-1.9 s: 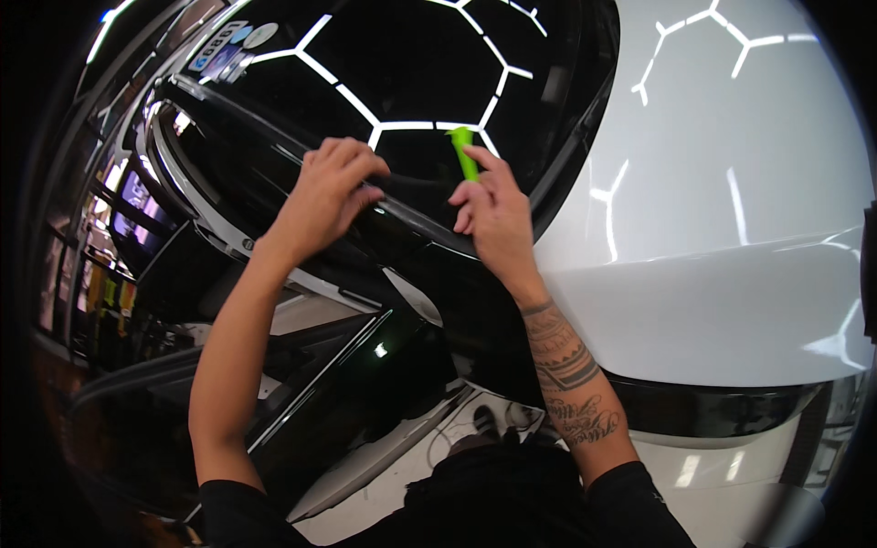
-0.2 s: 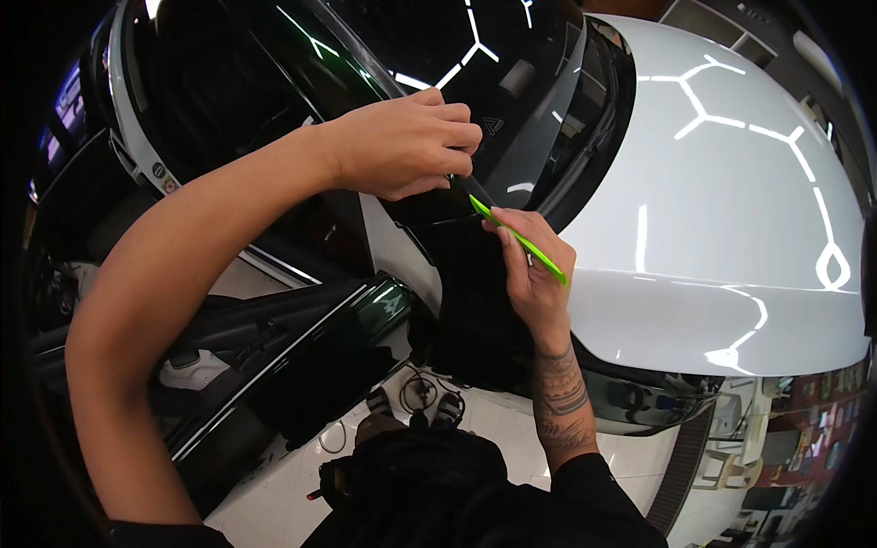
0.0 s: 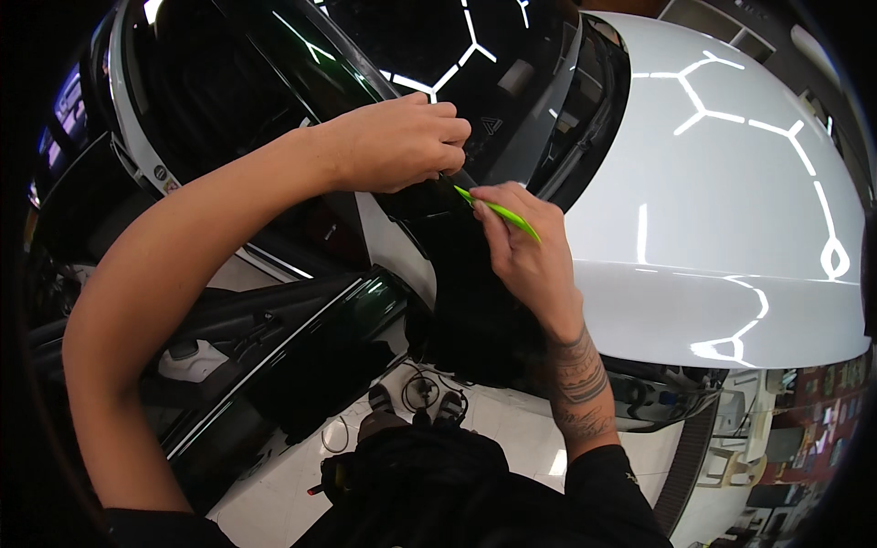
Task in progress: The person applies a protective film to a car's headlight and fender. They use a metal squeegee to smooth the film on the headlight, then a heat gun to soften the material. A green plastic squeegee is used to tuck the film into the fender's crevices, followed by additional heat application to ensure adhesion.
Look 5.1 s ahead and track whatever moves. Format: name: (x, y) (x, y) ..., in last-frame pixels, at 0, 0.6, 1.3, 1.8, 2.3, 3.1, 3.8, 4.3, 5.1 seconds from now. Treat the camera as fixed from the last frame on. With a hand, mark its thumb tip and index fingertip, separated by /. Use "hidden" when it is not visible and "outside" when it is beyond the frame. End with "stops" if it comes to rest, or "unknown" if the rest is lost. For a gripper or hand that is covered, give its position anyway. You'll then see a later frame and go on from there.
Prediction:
green plastic squeegee: (499, 212) (513, 247) (508, 243) (511, 247) (536, 279) (514, 219) (493, 220) (471, 178) (478, 184)
left hand: (428, 181)/(438, 173) (478, 210)/(501, 182) (449, 209)/(439, 221) (450, 223)/(438, 238) (473, 264)/(461, 277) (427, 177)/(430, 171) (422, 171)/(433, 168) (422, 157)/(427, 147) (395, 135)/(399, 124)
right hand: (482, 206)/(473, 191) (513, 262)/(515, 281) (566, 277)/(546, 255) (563, 276)/(553, 260) (536, 297)/(530, 270) (497, 215)/(494, 204) (478, 215)/(480, 201) (460, 191)/(460, 181) (463, 189)/(462, 185)

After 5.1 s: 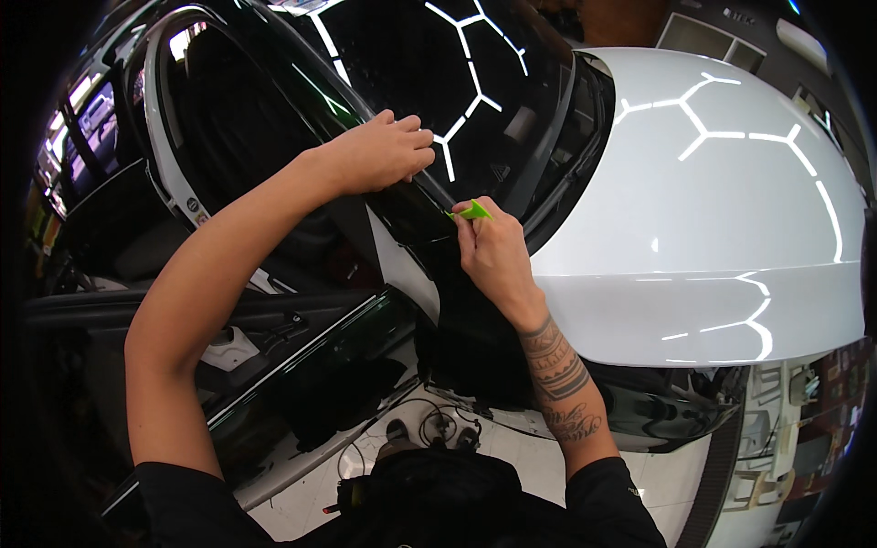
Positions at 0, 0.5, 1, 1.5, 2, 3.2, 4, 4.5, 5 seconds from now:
green plastic squeegee: (470, 212) (470, 216) (465, 214) (453, 191) (427, 154) (483, 227) (464, 210) (442, 191) (415, 140)
left hand: (404, 176)/(407, 167) (387, 167)/(391, 159) (377, 153)/(382, 143) (362, 135)/(368, 129) (352, 127)/(358, 119) (353, 133)/(358, 120) (349, 121)/(349, 113) (336, 105)/(338, 100) (328, 100)/(339, 93)
right hand: (458, 216)/(457, 214) (458, 218)/(457, 213) (450, 209)/(447, 200) (435, 188)/(433, 182) (407, 157)/(407, 155) (466, 227)/(464, 219) (449, 209)/(447, 202) (427, 188)/(423, 178) (396, 146)/(393, 139)

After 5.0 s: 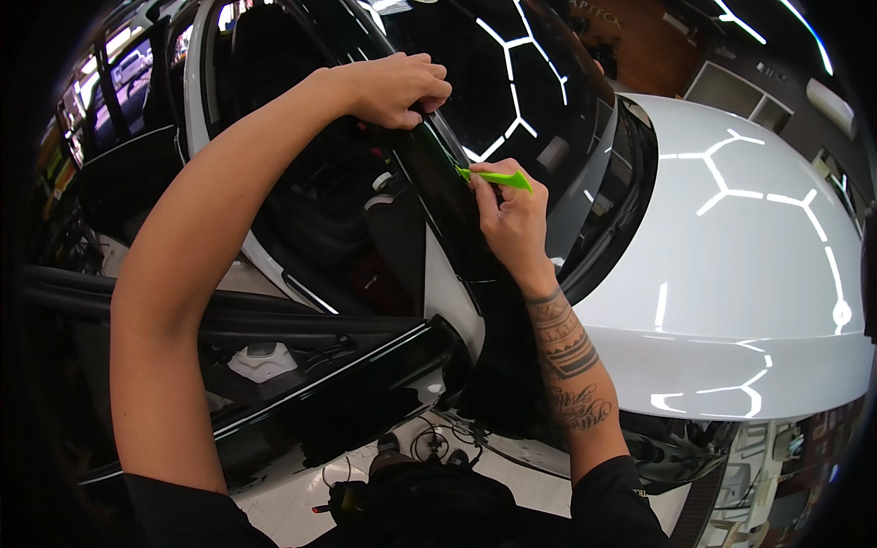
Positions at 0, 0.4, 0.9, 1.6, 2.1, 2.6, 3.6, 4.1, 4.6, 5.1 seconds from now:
green plastic squeegee: (495, 177) (489, 247) (458, 216) (440, 188) (433, 191) (433, 194) (457, 197) (437, 177) (420, 144) (407, 121)
left hand: (405, 112)/(419, 107) (403, 104)/(419, 106) (398, 95)/(410, 98) (399, 97)/(400, 92) (386, 83)/(389, 76) (383, 75)/(384, 66) (376, 46)/(384, 38) (367, 48)/(371, 39) (364, 58)/(370, 38) (361, 63)/(374, 38)
right hand: (475, 179)/(472, 171) (479, 254)/(496, 254) (455, 224)/(473, 222) (438, 195)/(456, 197) (434, 202)/(451, 201) (437, 206)/(453, 205) (453, 210)/(468, 208) (435, 188)/(453, 189) (419, 152)/(436, 153) (406, 128)/(424, 131)

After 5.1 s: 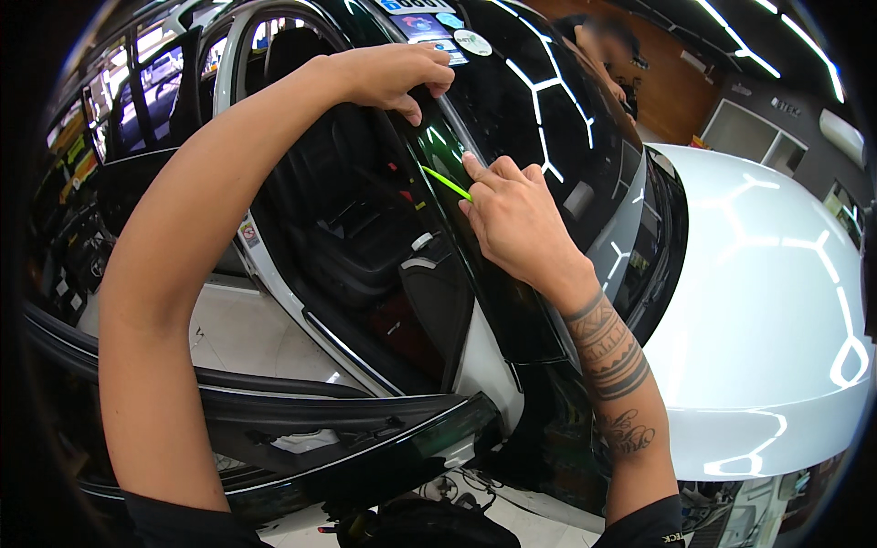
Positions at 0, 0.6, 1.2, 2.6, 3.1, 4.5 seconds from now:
green plastic squeegee: (466, 196) (454, 123) (588, 307) (562, 274) (533, 201) (578, 335)
left hand: (413, 118)/(430, 92) (409, 116)/(427, 91) (412, 118)/(430, 92) (406, 113)/(427, 86) (410, 112)/(429, 86) (403, 103)/(420, 80)
right hand: (465, 204)/(483, 208) (459, 151)/(466, 155) (568, 303)/(566, 292) (538, 266)/(533, 256) (506, 194)/(498, 189) (558, 324)/(552, 313)

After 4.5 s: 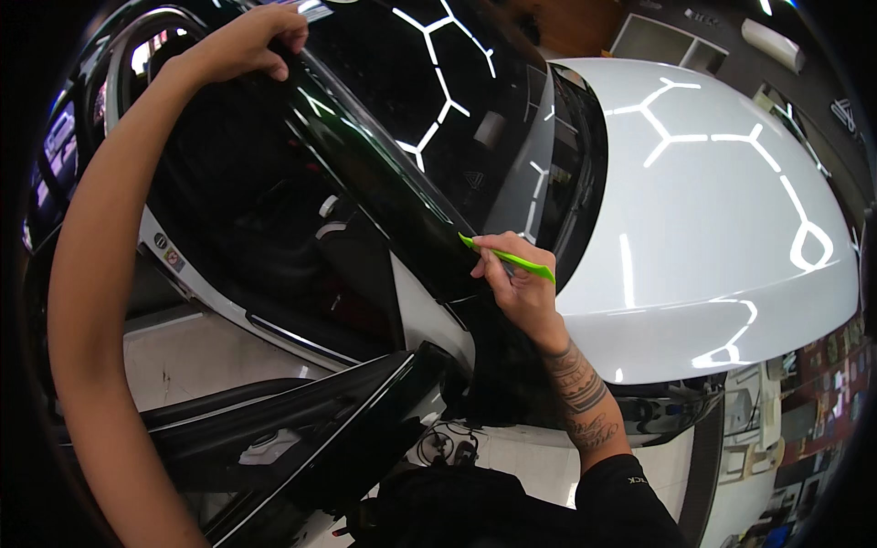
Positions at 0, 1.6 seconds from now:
green plastic squeegee: (508, 258) (402, 63)
right hand: (484, 251)/(474, 241) (364, 59)/(352, 62)

